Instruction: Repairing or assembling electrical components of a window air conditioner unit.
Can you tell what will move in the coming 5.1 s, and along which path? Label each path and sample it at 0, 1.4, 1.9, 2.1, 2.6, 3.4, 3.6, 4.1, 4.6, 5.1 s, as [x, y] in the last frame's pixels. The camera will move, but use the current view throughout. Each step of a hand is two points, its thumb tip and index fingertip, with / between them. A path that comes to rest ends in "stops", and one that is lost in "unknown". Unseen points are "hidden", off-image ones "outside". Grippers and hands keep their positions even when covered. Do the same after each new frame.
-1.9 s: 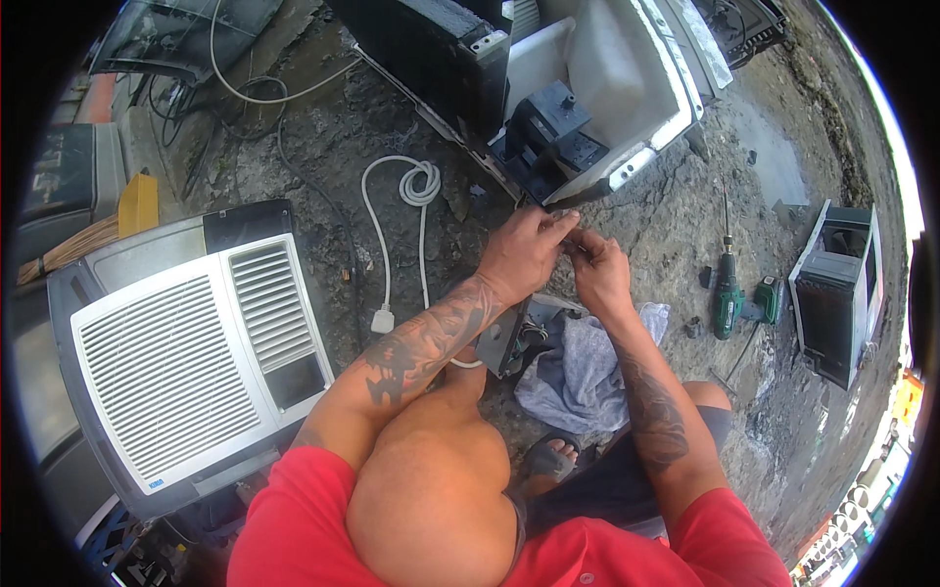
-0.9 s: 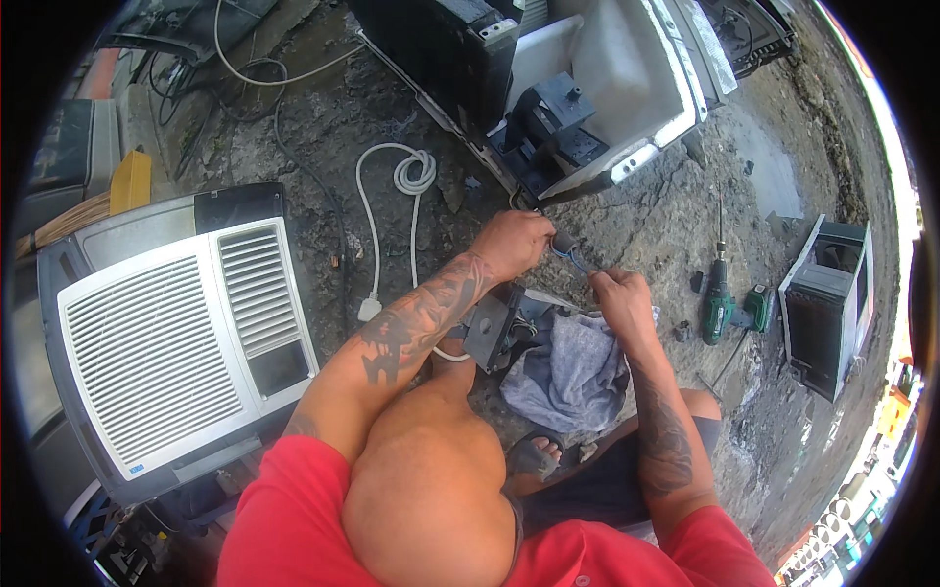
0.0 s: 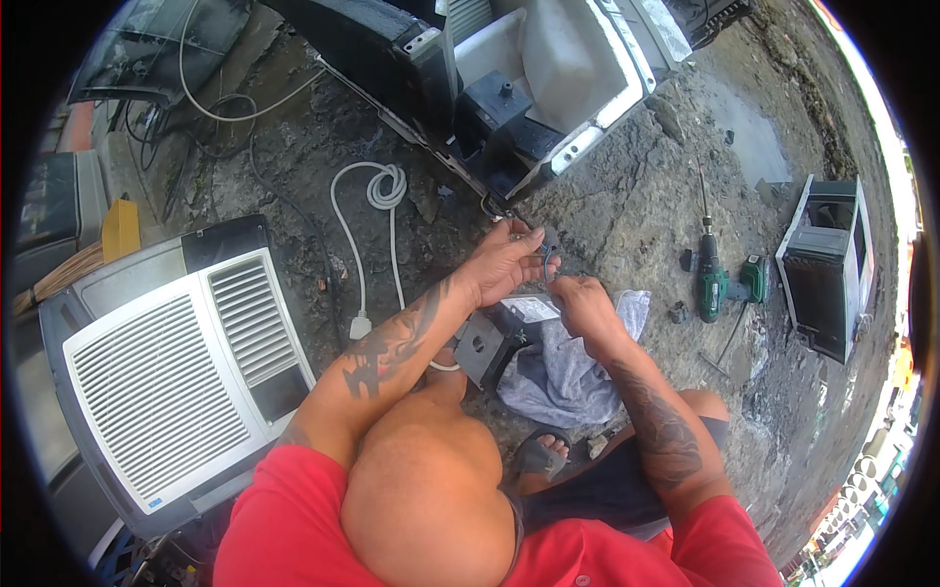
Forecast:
black capacitor with blue wires: [548, 254] [519, 235] [499, 239] [496, 242] [506, 237] [498, 231] [500, 228] [511, 225] [522, 227] [530, 239]
left hand: [540, 232]/[541, 233] [518, 260]/[512, 241] [499, 236]/[500, 221] [491, 236]/[495, 222] [495, 240]/[496, 222] [507, 241]/[505, 223] [508, 244]/[507, 225] [517, 243]/[512, 221] [534, 249]/[521, 224] [539, 246]/[523, 222]
right hand: [553, 284]/[559, 309] [509, 310]/[517, 328] [580, 294]/[580, 284] [568, 246]/[568, 234] [522, 222]/[524, 218] [522, 238]/[521, 234] [518, 234]/[520, 227] [532, 229]/[526, 232] [543, 244]/[537, 234] [540, 323]/[539, 326]

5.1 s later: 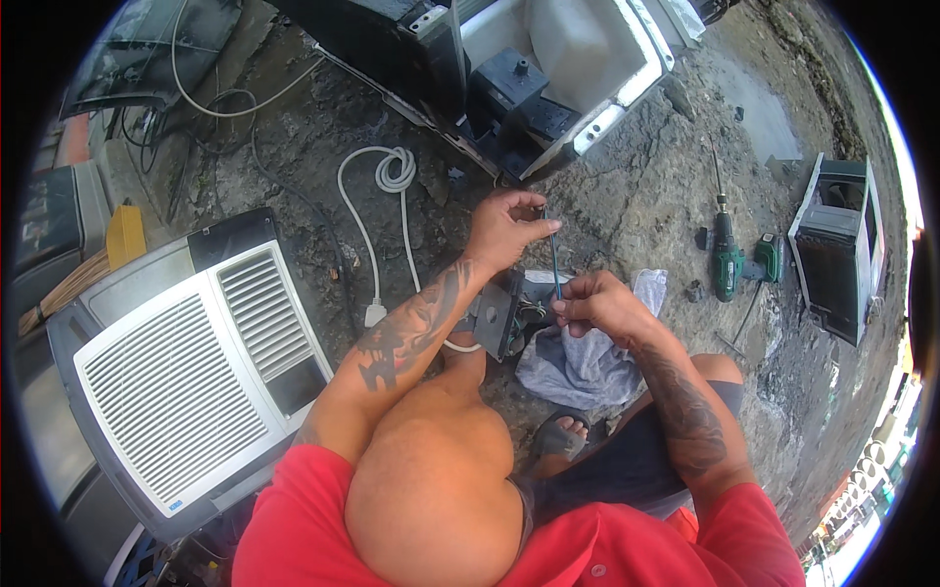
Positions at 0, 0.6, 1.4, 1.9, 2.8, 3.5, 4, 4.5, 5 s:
grey metal control box with power cord: [511, 313] [498, 310] [426, 246] [428, 234] [474, 215] [463, 201] [474, 174] [468, 186] [479, 178]
black capacitor with blue wires: [545, 219] [561, 212] [550, 206] [546, 209] [538, 216] [526, 216] [530, 215] [543, 224] [554, 216]
left hand: [554, 226]/[536, 201] [483, 294]/[462, 247] [416, 240]/[393, 225] [413, 233]/[399, 220] [460, 217]/[445, 203] [483, 243]/[480, 237] [498, 198]/[480, 183] [509, 219]/[499, 213] [478, 200]/[470, 194]
right hand: [558, 304]/[557, 307] [608, 246]/[604, 252] [576, 253]/[583, 247] [492, 185]/[552, 182] [513, 188]/[514, 199] [524, 187]/[510, 195] [530, 195]/[515, 198] [539, 203]/[532, 204] [553, 197]/[544, 202]

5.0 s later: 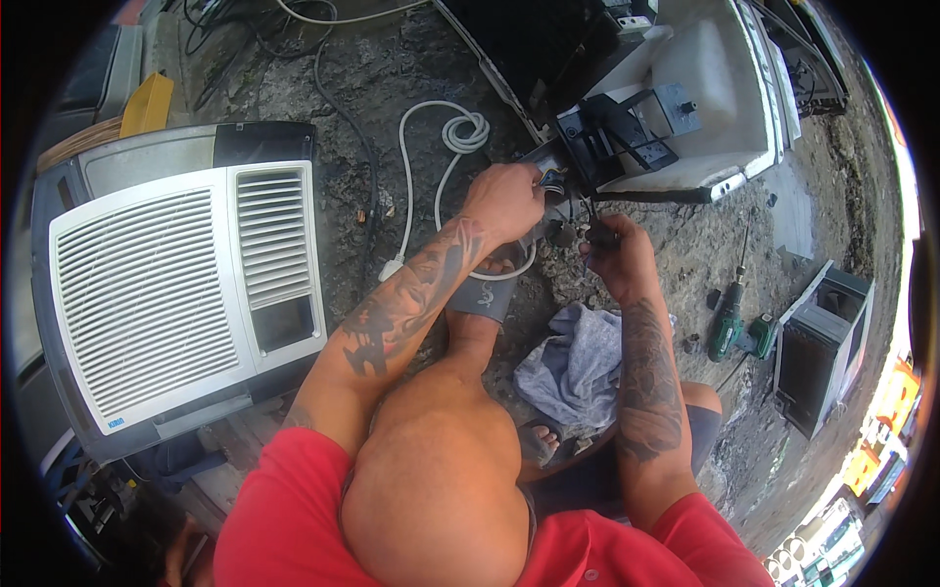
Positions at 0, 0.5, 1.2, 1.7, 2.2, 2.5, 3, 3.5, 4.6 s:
grey metal control box with power cord: [546, 173] [536, 185] [536, 185] [536, 185] [536, 185] [536, 185] [536, 185] [536, 185] [525, 202]
black capacitor with blue wires: [602, 235] [574, 222] [564, 202] [561, 197] [563, 192] [559, 191] [556, 186] [565, 191] [559, 187]
left hand: [541, 193]/[532, 185] [517, 188]/[522, 178] [521, 190]/[520, 180] [519, 180]/[517, 170] [512, 175]/[513, 167] [507, 179]/[509, 170] [505, 181]/[507, 171] [503, 183]/[509, 173] [496, 173]/[508, 169]
right hand: [608, 217]/[597, 219] [587, 208]/[577, 206] [564, 216]/[569, 205] [516, 205]/[518, 209] [535, 204]/[540, 201] [533, 201]/[538, 198] [526, 202]/[527, 196] [529, 203]/[530, 196] [582, 329]/[588, 334]

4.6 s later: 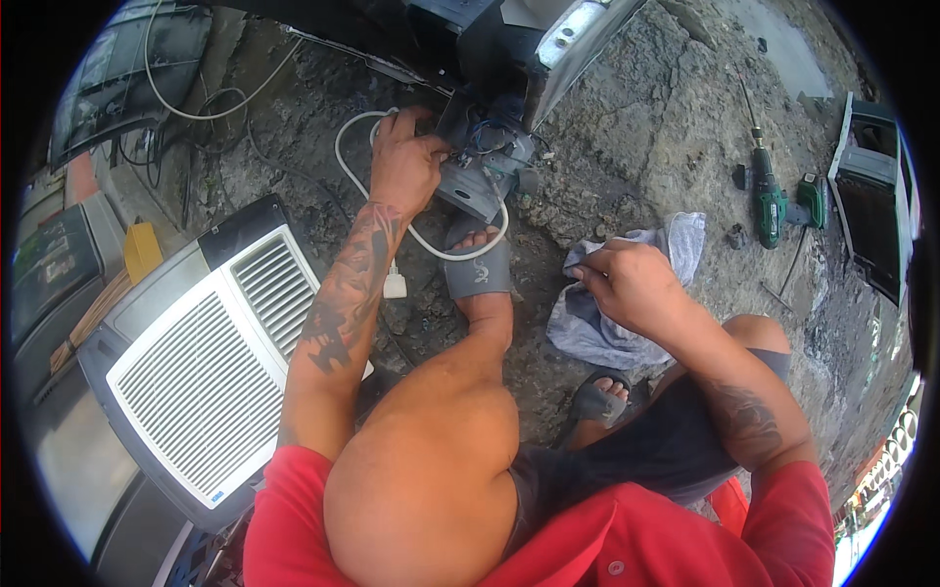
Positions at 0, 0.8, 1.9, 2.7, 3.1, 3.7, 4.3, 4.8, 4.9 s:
grey metal control box with power cord: [479, 164] [480, 163] [480, 164] [483, 164] [482, 164] [481, 164] [492, 164] [490, 173] [499, 168]
left hand: [436, 153]/[445, 143] [438, 152]/[446, 142] [437, 155]/[444, 147] [436, 153]/[440, 149] [434, 155]/[442, 151] [436, 157]/[446, 147] [467, 154]/[465, 123] [482, 139]/[470, 117] [491, 147]/[482, 120]
right hand: [583, 273]/[597, 274] [583, 270]/[600, 273] [579, 275]/[595, 277] [581, 275]/[597, 277] [585, 275]/[597, 275] [580, 274]/[593, 274] [599, 228]/[615, 241] [523, 141]/[542, 135] [535, 145]/[551, 142]

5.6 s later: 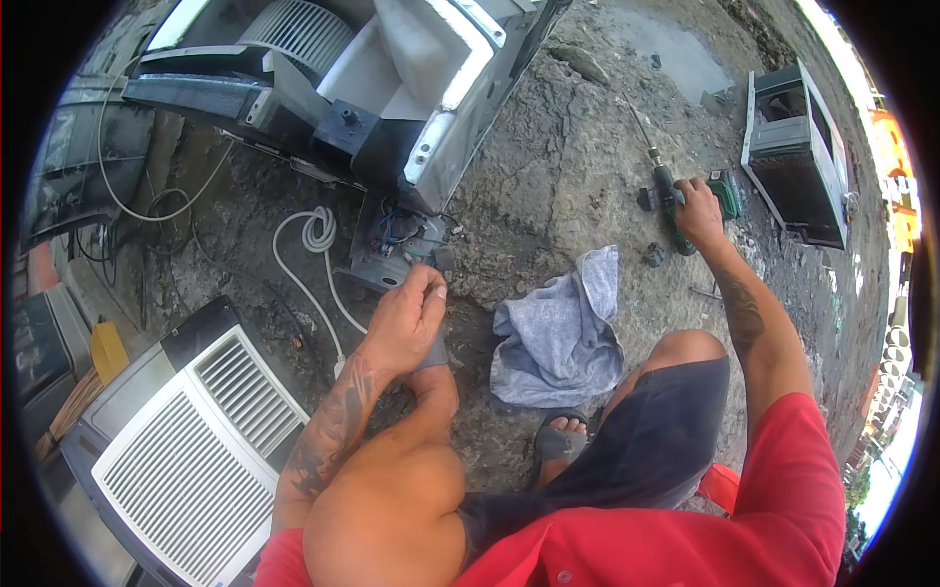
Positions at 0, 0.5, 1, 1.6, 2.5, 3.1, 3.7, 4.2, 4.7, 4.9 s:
green cordless drill: [676, 210] [679, 206] [677, 214] [749, 348] hidden hidden hidden hidden hidden hidden
left hand: [438, 287]/[429, 295] [473, 335]/[470, 319] [431, 353]/[428, 341] outside outside outside unknown
right hand: [674, 198]/[677, 188] [681, 206]/[683, 179] [698, 221]/[689, 196] [769, 348]/[759, 315] outside outside outside outside unknown

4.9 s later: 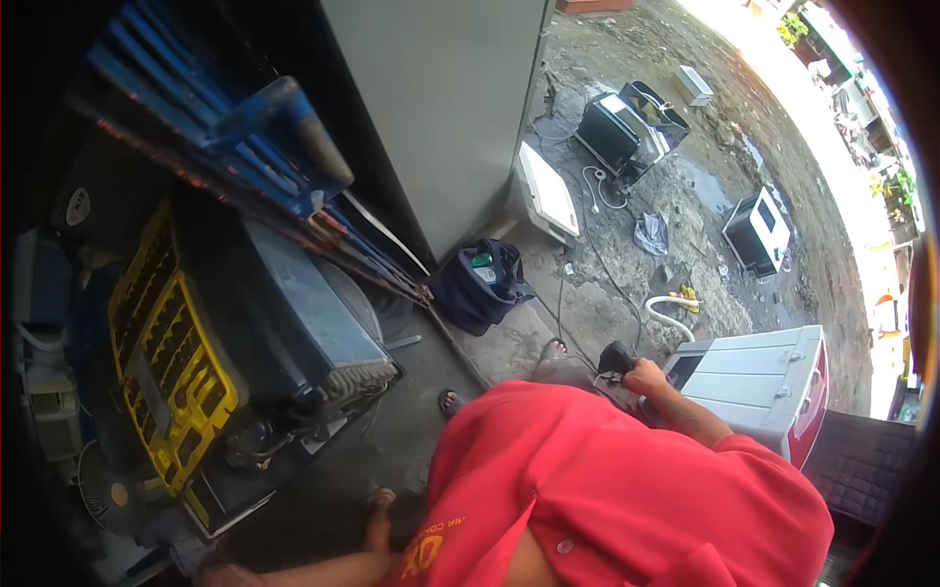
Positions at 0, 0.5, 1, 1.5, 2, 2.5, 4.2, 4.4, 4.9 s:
green cordless drill: [618, 364] [670, 309] [704, 270] [705, 221] [729, 211] [725, 202] [655, 232] stops
left hand: [203, 586]/[193, 571] [564, 259]/[563, 266] [610, 193]/[614, 200] [613, 165]/[616, 169] [651, 158]/[652, 165] [649, 162]/[652, 168] [625, 192]/[620, 188] [621, 191]/[618, 188] [620, 187]/[613, 185]
right hand: [629, 378]/[628, 371] [679, 336]/[677, 327] [696, 278]/[697, 268] [706, 236]/[702, 226] [730, 223]/[727, 218] [726, 211]/[722, 202] [646, 230]/[648, 230] stops

